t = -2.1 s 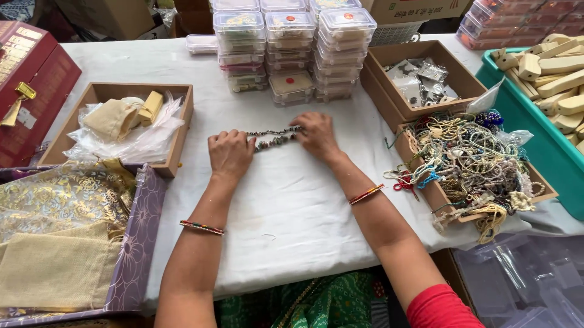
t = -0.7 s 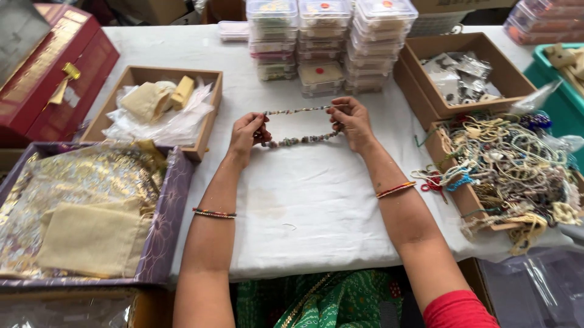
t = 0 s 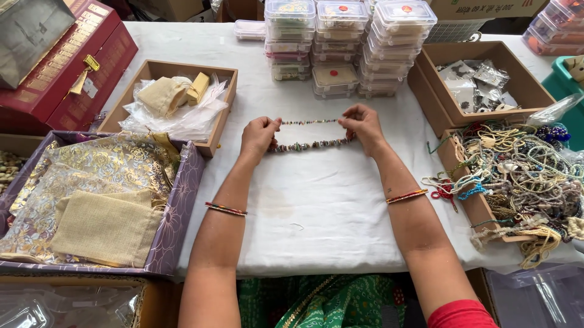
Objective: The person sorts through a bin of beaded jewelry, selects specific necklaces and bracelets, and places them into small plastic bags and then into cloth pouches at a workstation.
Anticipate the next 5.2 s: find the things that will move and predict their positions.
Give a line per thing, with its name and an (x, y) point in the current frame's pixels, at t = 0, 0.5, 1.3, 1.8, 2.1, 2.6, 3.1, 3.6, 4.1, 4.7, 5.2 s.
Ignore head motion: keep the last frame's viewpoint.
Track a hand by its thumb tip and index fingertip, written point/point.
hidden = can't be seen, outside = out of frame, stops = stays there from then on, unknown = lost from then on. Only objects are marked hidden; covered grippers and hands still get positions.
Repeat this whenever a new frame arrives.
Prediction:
multicolored stone bead necklace: (308, 145) (304, 142) (306, 142) (312, 137) (320, 119) (339, 111) (337, 127) (334, 132) (334, 135) (341, 132) (306, 131)
left hand: (279, 118)/(275, 129) (296, 132)/(298, 118) (304, 126)/(301, 126) (242, 99)/(242, 101) (230, 98)/(233, 105) (260, 126)/(265, 116) (282, 116)/(292, 120) (286, 114)/(288, 102) (274, 108)/(278, 100) (292, 124)/(294, 116) (296, 121)/(305, 127)
right hand: (340, 119)/(345, 113) (314, 129)/(313, 124) (308, 129)/(309, 125) (384, 92)/(387, 95) (409, 101)/(415, 100) (310, 137)/(311, 114) (307, 123)/(315, 120) (295, 149)/(286, 131) (292, 152)/(289, 139) (296, 137)/(291, 130) (310, 121)/(306, 117)

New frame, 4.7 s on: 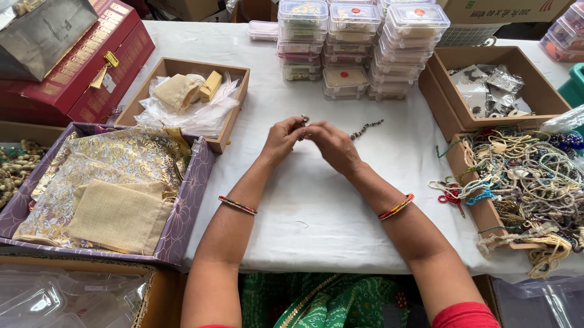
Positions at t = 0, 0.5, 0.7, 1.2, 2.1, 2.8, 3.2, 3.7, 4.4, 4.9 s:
multicolored stone bead necklace: (352, 136) (317, 133) (311, 129) (310, 135) (308, 140) (308, 134) (311, 137) (309, 132) (296, 126) (303, 143)
left hand: (303, 126)/(305, 118) (307, 123)/(316, 129) (301, 116)/(311, 115) (303, 120)/(298, 132) (307, 128)/(309, 139) (306, 119)/(305, 139) (307, 122)/(309, 133) (318, 134)/(311, 142) (289, 115)/(299, 122) (302, 121)/(309, 137)
right hand: (307, 139)/(302, 132) (321, 124)/(318, 119) (313, 137)/(310, 126) (306, 140)/(306, 132) (320, 126)/(319, 124) (319, 128)/(320, 122) (313, 138)/(321, 131) (333, 117)/(336, 116) (311, 138)/(307, 130) (306, 141)/(304, 139)

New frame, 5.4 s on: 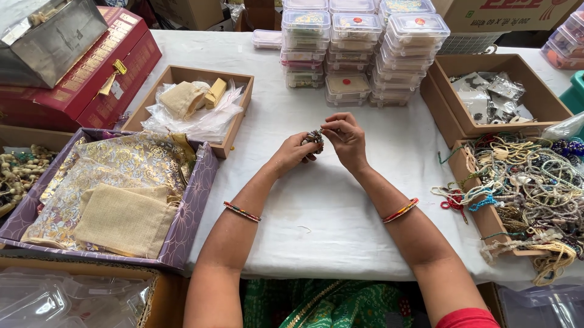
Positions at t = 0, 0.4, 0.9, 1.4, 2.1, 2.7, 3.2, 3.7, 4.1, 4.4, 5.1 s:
multicolored stone bead necklace: (312, 140) (315, 143) (318, 151) (311, 143) (313, 143) (315, 143) (313, 137) (309, 135) (309, 137) (305, 137) (311, 140)
left hand: (319, 142)/(319, 145) (315, 149)/(315, 138) (314, 152)/(317, 150) (309, 143)/(309, 141) (314, 145)/(309, 141) (314, 144)/(313, 136) (310, 140)/(312, 144) (307, 137)/(311, 142) (307, 140)/(312, 141) (303, 138)/(303, 138) (313, 143)/(312, 130)
right hand: (322, 131)/(321, 128) (322, 134)/(316, 130) (319, 136)/(317, 133) (315, 144)/(311, 132) (321, 147)/(319, 141) (318, 147)/(315, 139) (316, 142)/(316, 130) (318, 139)/(314, 138) (316, 140)/(313, 137) (312, 142)/(310, 140) (322, 129)/(317, 129)

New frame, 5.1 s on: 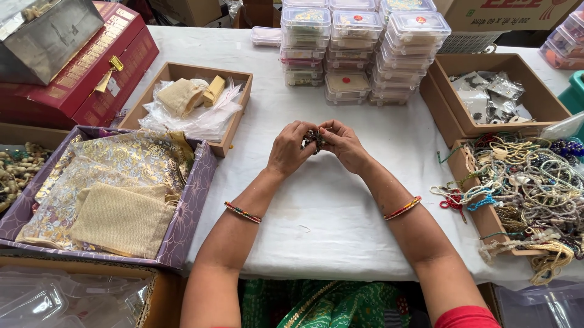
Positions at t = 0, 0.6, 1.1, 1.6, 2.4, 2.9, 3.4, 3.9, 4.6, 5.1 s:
multicolored stone bead necklace: (312, 139) (310, 140) (308, 148) (307, 149) (308, 150) (309, 149) (310, 148) (307, 151) (316, 149) (315, 150)
small clear zip bag: hidden hidden hidden hidden (213, 90) (212, 86) (218, 80) (237, 96) (265, 107) (314, 124)
left hand: (314, 142)/(313, 129) (314, 137)/(311, 125) (236, 93)/(215, 76) (205, 103)/(177, 89) (196, 93)/(194, 97) (192, 94)/(195, 91) (208, 83)/(213, 87) (244, 99)/(224, 81) (284, 114)/(283, 117) (309, 127)/(304, 119)
right hand: (323, 128)/(318, 128) (321, 128)/(313, 127) (314, 133)/(309, 133) (311, 134)/(306, 134) (313, 135)/(307, 135) (313, 135)/(308, 135) (314, 135)/(309, 135) (311, 136)/(306, 137) (320, 135)/(314, 134) (317, 137)/(313, 129)

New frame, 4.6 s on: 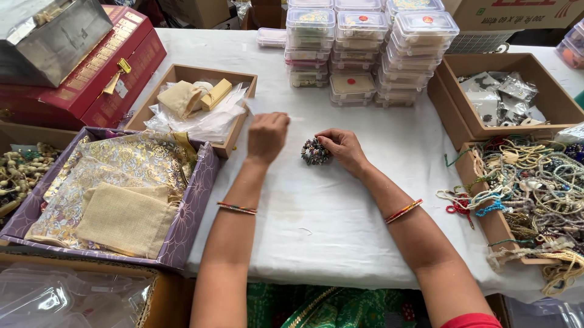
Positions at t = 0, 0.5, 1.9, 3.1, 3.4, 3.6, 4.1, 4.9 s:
multicolored stone bead necklace: (316, 151) (314, 153) (309, 155) (323, 141) (324, 143) (326, 143) (328, 141) (321, 136)
small clear zip bag: (265, 109) (314, 127) (305, 132) (311, 127) (316, 125) (313, 122) (332, 129) (321, 133)
left hand: (284, 116)/(283, 120) (309, 129)/(304, 121) (288, 120)/(291, 120) (314, 145)/(324, 125) (315, 146)/(328, 129) (316, 145)/(330, 129) (318, 144)/(333, 126) (314, 126)/(314, 113)
right hand: (320, 137)/(314, 136) (317, 139)/(313, 131) (309, 147)/(306, 139) (323, 134)/(329, 130) (325, 133)/(339, 126) (326, 132)/(339, 127) (332, 131)/(343, 120) (324, 131)/(328, 119)

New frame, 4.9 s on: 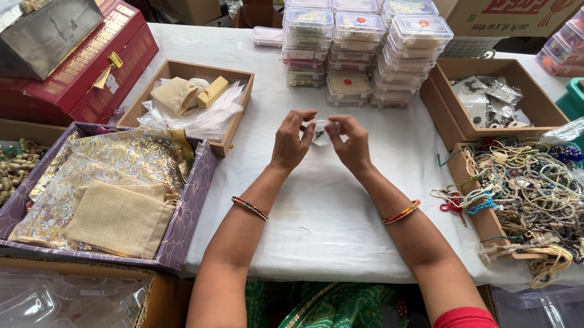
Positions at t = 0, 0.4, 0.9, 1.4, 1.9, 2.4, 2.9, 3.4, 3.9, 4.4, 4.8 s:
multicolored stone bead necklace: (320, 136) (321, 145) (325, 146) (318, 141) (308, 135) (299, 128) (315, 144) (315, 146) (310, 136) (314, 140) (319, 143)
small clear zip bag: (320, 133) (320, 136) (324, 134) (319, 128) (306, 120) (294, 111) (319, 128) (320, 132) (313, 131) (314, 135) (319, 142)
left hand: (314, 126)/(314, 113) (325, 134)/(313, 128) (319, 138)/(317, 129) (312, 124)/(310, 120) (312, 128)/(310, 123) (298, 114)/(300, 114) (313, 131)/(315, 129) (311, 135)/(314, 130) (299, 125)/(305, 121) (310, 136)/(311, 129) (310, 124)/(303, 115)
right hand: (323, 131)/(328, 118) (337, 121)/(345, 109) (336, 118)/(329, 122) (329, 125)/(322, 129) (329, 128)/(331, 120) (323, 134)/(332, 127) (327, 128)/(323, 128) (324, 133)/(320, 131) (319, 142)/(317, 128) (319, 142)/(323, 129) (321, 137)/(325, 133)

